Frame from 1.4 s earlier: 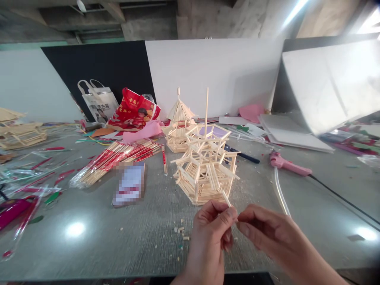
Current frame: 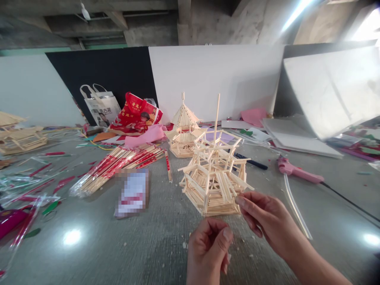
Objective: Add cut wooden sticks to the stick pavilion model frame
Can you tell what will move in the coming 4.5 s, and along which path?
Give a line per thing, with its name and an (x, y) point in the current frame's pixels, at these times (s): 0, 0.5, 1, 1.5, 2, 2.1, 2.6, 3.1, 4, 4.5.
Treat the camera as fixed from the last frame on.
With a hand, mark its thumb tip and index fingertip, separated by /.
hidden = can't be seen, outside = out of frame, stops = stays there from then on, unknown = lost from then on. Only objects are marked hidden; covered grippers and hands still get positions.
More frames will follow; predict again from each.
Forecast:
left hand: (230, 227)/(228, 235) (231, 227)/(227, 236) (232, 230)/(228, 237) (231, 230)/(228, 237) (231, 231)/(228, 237) (231, 231)/(228, 237) (233, 231)/(228, 238) (233, 234)/(229, 238) (230, 235)/(228, 242) (182, 249)/(184, 254)
right hand: (237, 197)/(240, 212) (236, 196)/(238, 207) (236, 197)/(237, 209) (238, 197)/(241, 210) (236, 196)/(240, 209) (236, 197)/(240, 209) (242, 200)/(235, 202) (240, 206)/(234, 193) (250, 217)/(243, 201) (242, 250)/(254, 266)

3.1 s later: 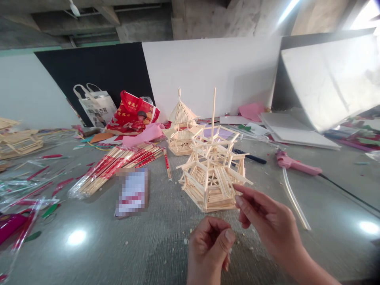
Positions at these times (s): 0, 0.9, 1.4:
left hand: (233, 228)/(229, 233) (229, 230)/(228, 237) (182, 246)/(185, 250)
right hand: (239, 201)/(233, 188) (249, 211)/(242, 195) (242, 244)/(254, 258)

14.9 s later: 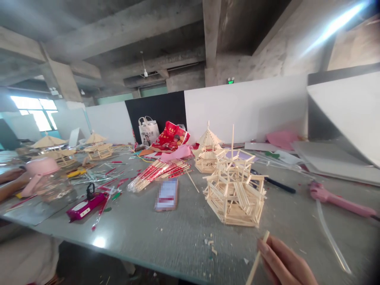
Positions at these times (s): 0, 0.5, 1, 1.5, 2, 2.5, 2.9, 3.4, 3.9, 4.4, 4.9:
long wooden stick: hidden (242, 273) (232, 255) (229, 240) (223, 232) (238, 245) (239, 237) (241, 237) (242, 237) (243, 238) (245, 237)

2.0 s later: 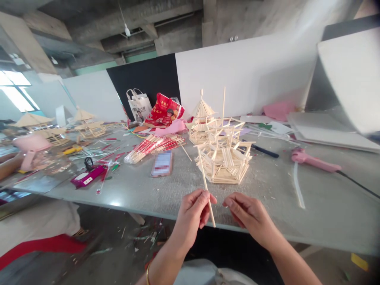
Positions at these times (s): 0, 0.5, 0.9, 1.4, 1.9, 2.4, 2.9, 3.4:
long wooden stick: (206, 187) (219, 195) (220, 190) (222, 190) (223, 190) (223, 190) stops
left hand: (208, 192)/(215, 205) (220, 197)/(225, 214) (223, 192)/(225, 208) (224, 193)/(225, 208) (226, 192)/(225, 208) (226, 194)/(229, 208) (228, 185)/(232, 194) (228, 168)/(232, 173)
right hand: (227, 201)/(227, 213) (227, 201)/(233, 217) (227, 199)/(231, 215) (228, 200)/(227, 209) (231, 201)/(231, 211) (228, 213)/(238, 226) (226, 209)/(236, 222) (227, 205)/(238, 220)

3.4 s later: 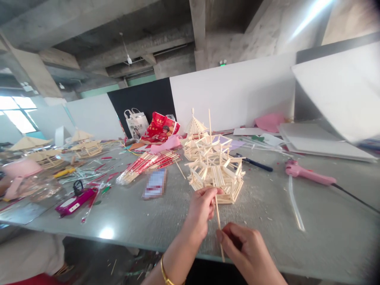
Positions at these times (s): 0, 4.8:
long wooden stick: (218, 214) (158, 211)
left hand: (218, 189)/(223, 193) (165, 195)/(172, 192)

